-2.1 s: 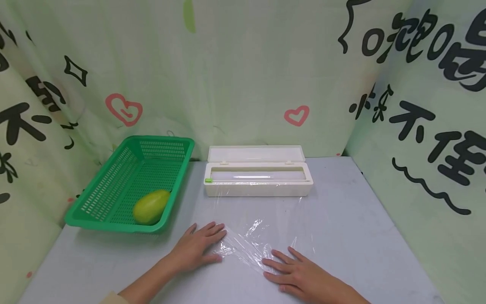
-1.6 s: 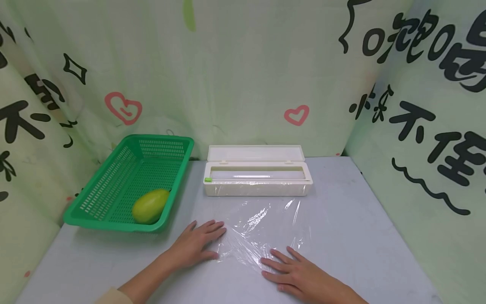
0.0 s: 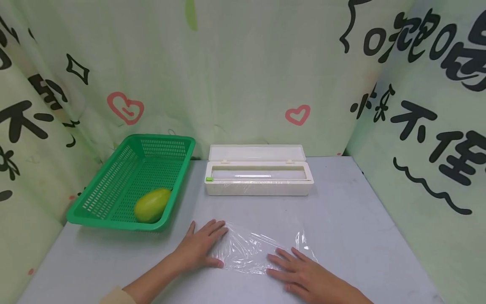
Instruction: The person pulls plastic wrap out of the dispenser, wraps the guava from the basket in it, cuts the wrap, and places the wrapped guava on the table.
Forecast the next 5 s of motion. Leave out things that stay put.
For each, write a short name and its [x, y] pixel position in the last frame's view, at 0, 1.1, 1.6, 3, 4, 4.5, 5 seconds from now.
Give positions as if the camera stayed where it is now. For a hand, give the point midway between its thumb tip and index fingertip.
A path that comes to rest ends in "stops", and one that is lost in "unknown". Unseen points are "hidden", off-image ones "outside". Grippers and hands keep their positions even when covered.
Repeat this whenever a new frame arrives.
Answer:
left hand: [233, 244] [226, 240] [224, 237] [230, 236] [229, 251] [229, 252] [226, 237]
right hand: [280, 276] [302, 252] [306, 253] [307, 252] [307, 259] [309, 259] [313, 247]

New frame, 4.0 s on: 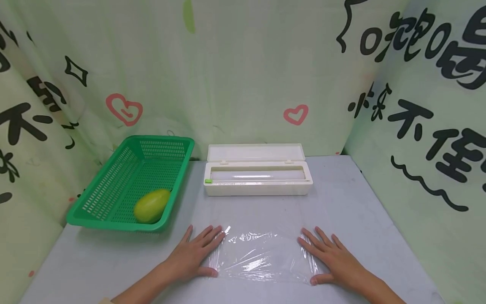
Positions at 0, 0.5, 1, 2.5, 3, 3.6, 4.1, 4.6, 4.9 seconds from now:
clear plastic wrap sheet: [263, 244] [263, 243] [262, 233] stops
left hand: [229, 251] [229, 252] [226, 237] [204, 209] [185, 199] [172, 197] [171, 198] stops
right hand: [307, 257] [309, 257] [313, 246] [319, 221] [318, 210] [318, 189] [311, 178] [306, 174] [306, 174]

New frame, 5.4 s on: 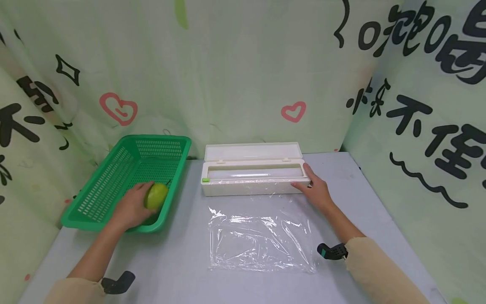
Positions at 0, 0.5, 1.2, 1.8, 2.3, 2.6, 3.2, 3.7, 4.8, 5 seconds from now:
green guava: [154, 198] [152, 186] [171, 183] [193, 188] [213, 192] [226, 198] [244, 207] [257, 213] stops
left hand: [164, 195] [160, 184] [180, 179] [202, 186] [221, 189] [234, 196] [252, 205] [265, 211] [253, 216] [242, 228]
right hand: [304, 172] [302, 170] [301, 169] [301, 169] [305, 170] [307, 174] [308, 180] [309, 187] [296, 223] [296, 235]

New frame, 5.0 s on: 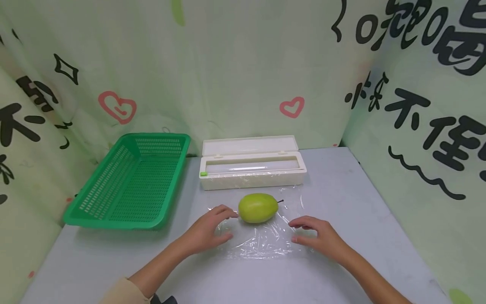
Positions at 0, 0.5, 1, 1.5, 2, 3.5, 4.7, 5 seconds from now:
green guava: [258, 208] [258, 208] [258, 208] [258, 208] [258, 208] [257, 202] [256, 195] [256, 195]
clear plastic wrap sheet: [260, 227] [260, 227] [259, 227] [259, 226] [258, 219] [257, 200] [255, 190] [255, 190]
left hand: [242, 224] [232, 248] [228, 256] [224, 249] [223, 233] [225, 191] [225, 182] [225, 181]
right hand: [295, 230] [299, 244] [302, 253] [304, 244] [307, 234] [299, 186] [292, 177] [290, 176]

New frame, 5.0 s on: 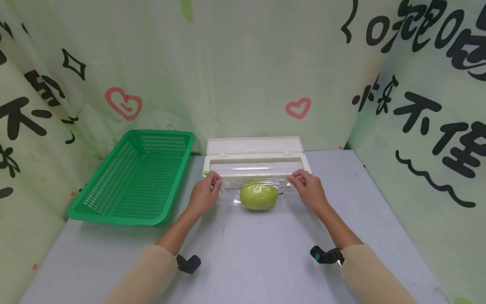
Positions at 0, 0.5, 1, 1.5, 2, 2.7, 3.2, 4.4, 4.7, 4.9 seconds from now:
left hand: [228, 181] [226, 179] [228, 180] [227, 178] [228, 182] [226, 182] [264, 194] [263, 192] [260, 191] [261, 188]
right hand: [294, 178] [290, 184] [290, 185] [292, 179] [294, 184] [299, 185] [303, 182] [268, 191] [270, 190] [271, 188]

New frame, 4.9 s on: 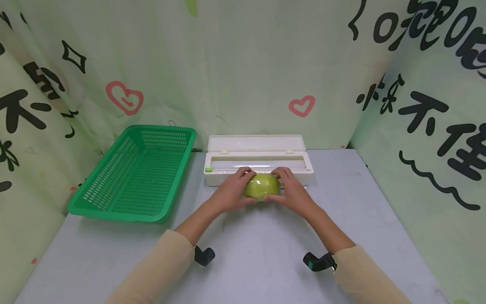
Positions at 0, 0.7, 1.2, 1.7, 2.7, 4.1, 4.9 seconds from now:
green guava: [262, 187] [262, 180] [261, 172] [261, 165] [259, 159] [260, 148] [261, 142]
clear plastic wrap sheet: [262, 185] [262, 179] [261, 172] [261, 165] [259, 159] [260, 150] [261, 145]
left hand: [263, 187] [261, 174] [261, 175] [260, 165] [258, 160] [258, 149] [259, 143]
right hand: [272, 186] [272, 180] [273, 165] [272, 167] [270, 159] [273, 150] [275, 144]

